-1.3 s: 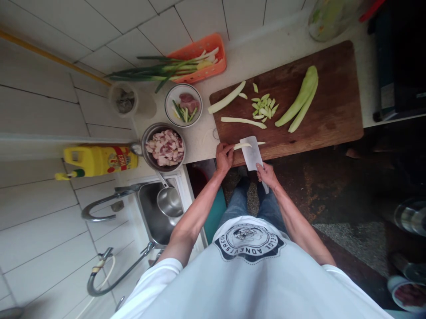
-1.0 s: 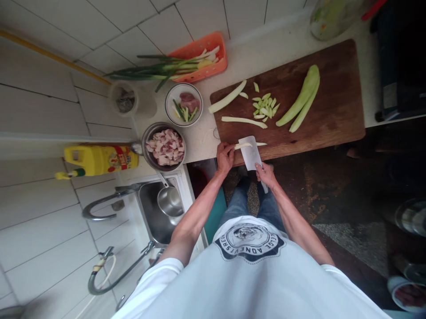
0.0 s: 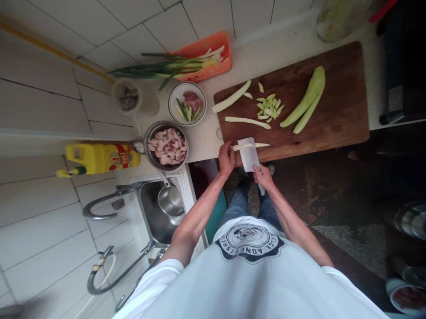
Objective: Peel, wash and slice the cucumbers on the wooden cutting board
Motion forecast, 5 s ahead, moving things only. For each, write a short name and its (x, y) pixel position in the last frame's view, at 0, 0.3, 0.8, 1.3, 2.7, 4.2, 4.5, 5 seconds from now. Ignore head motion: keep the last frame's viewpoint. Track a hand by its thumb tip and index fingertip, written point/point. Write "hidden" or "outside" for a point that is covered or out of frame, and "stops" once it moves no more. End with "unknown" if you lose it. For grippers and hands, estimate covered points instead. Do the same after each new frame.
steel cleaver: (250, 158) (248, 158) (246, 159) (244, 159) (244, 160) (292, 148) (291, 140) (283, 135)
pale cucumber strip: (251, 145) (251, 145) (251, 145) (250, 145) (251, 146) (257, 135) (254, 137) (250, 141)
pale cucumber strip: (248, 121) (248, 121) (248, 121) (248, 121) (248, 121) (260, 129) (256, 131) (249, 137)
left hand: (233, 148)/(232, 142) (234, 148)/(232, 142) (232, 148)/(231, 142) (231, 149)/(231, 144) (220, 130)/(220, 133) (249, 137)/(249, 134) (248, 141)/(246, 133) (260, 137)/(264, 133)
right hand: (253, 165)/(256, 172) (252, 165)/(254, 172) (248, 166)/(252, 173) (246, 167)/(250, 174) (248, 167)/(252, 173) (301, 160)/(296, 163) (304, 153)/(300, 154) (294, 139)/(290, 136)

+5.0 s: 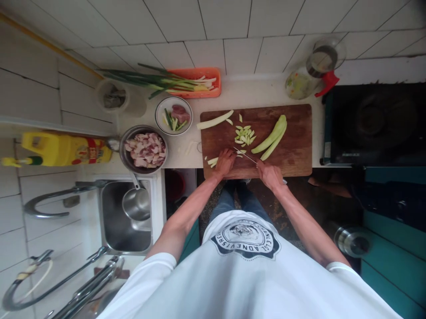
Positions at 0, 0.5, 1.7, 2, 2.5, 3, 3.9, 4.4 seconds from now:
steel cleaver: (251, 160) (246, 158) (242, 158) (238, 162) (241, 160) (240, 162) (236, 161) (234, 162)
left hand: (234, 158)/(238, 155) (222, 162)/(224, 157) (220, 162)/(220, 162) (216, 165)/(215, 160) stops
right hand: (258, 166)/(257, 163) (255, 166)/(255, 166) (250, 166)/(252, 166) (246, 169)/(248, 169) (247, 167)/(249, 168) (246, 167)/(249, 167) (243, 167)/(246, 167) (241, 167)/(244, 168)

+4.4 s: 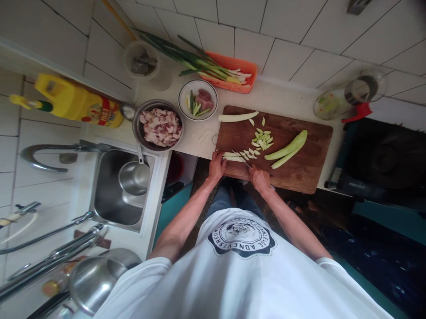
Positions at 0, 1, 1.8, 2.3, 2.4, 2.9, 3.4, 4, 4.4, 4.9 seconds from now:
steel cleaver: (245, 162) (241, 162) (234, 162) (238, 164) (238, 166) (235, 165) (235, 165) (254, 151) (264, 150) (260, 166)
left hand: (226, 158)/(226, 153) (224, 158)/(225, 154) (223, 158)/(224, 156) (224, 161)/(224, 158) (223, 161)/(225, 160) (224, 161)/(225, 160) (225, 162)/(225, 160) (240, 144)/(243, 138) (242, 136)/(241, 130) (239, 124)/(242, 120)
right hand: (251, 170)/(253, 171) (247, 170)/(249, 171) (241, 170)/(244, 171) (243, 171)/(246, 172) (244, 173)/(246, 174) (244, 174)/(246, 175) (242, 174)/(245, 175) (261, 162)/(262, 163) (267, 164)/(266, 165) (263, 179)/(260, 179)

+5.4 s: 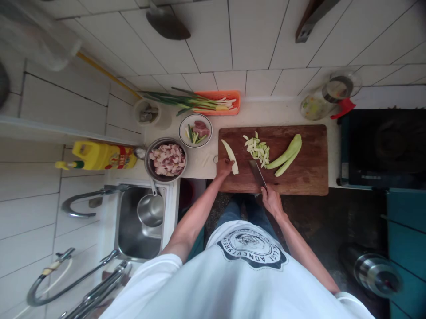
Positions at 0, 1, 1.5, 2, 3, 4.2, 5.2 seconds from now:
steel cleaver: (258, 175) (230, 156) (229, 155) (232, 156) (238, 162) (263, 186) hidden
thick cucumber strip: (234, 143) (230, 159) (230, 157) (231, 159) (233, 160) (233, 165) (245, 182)
right hand: (263, 188)/(262, 190) (239, 170)/(240, 166) (237, 167)/(239, 162) (238, 169)/(241, 163) (245, 177)/(248, 172) (270, 200)/(268, 200) unknown

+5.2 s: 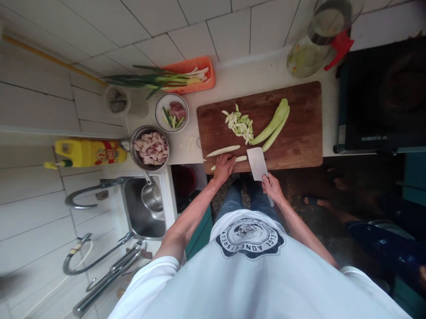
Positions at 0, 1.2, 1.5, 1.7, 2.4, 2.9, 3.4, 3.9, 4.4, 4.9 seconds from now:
steel cleaver: hidden (255, 167) (255, 167) (253, 167) (250, 167) (250, 167) (244, 168) (243, 169) (238, 169) (237, 169)
left hand: (236, 162)/(237, 159) (242, 162)/(243, 160) (242, 162)/(243, 160) (242, 162)/(243, 160) (240, 162)/(241, 159) (233, 163)/(233, 162) (231, 163)/(233, 162) (227, 164)/(226, 163) (221, 166)/(223, 166) (223, 165)/(225, 166)

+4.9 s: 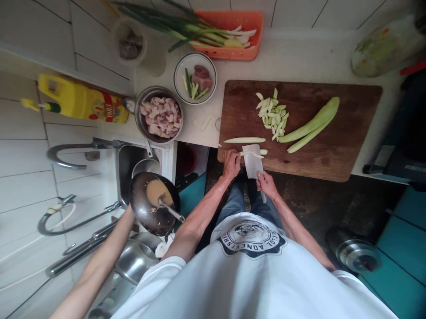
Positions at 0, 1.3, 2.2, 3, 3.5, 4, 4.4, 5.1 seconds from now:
steel cleaver: (254, 164) (255, 165) (250, 169) (252, 164) (265, 165) (283, 162) (297, 160) (313, 152)
thick cucumber strip: (249, 152) (257, 151) (257, 151) (253, 152) (253, 152) (262, 152) (264, 147) (280, 146)
thin cucumber core sliver: (253, 153) (255, 154) (249, 155) (237, 142) (213, 128) (211, 123) stops
left hand: (240, 156)/(241, 157) (244, 154)/(245, 154) (236, 158)/(238, 156) (235, 141)/(234, 143) (215, 130)/(214, 125) (258, 154)/(259, 153) (261, 149)/(262, 147) (289, 143)/(290, 134)
right hand: (257, 173)/(258, 179) (260, 174)/(261, 179) (256, 176)/(256, 181) (258, 174)/(261, 179) (271, 176)/(272, 181) unknown

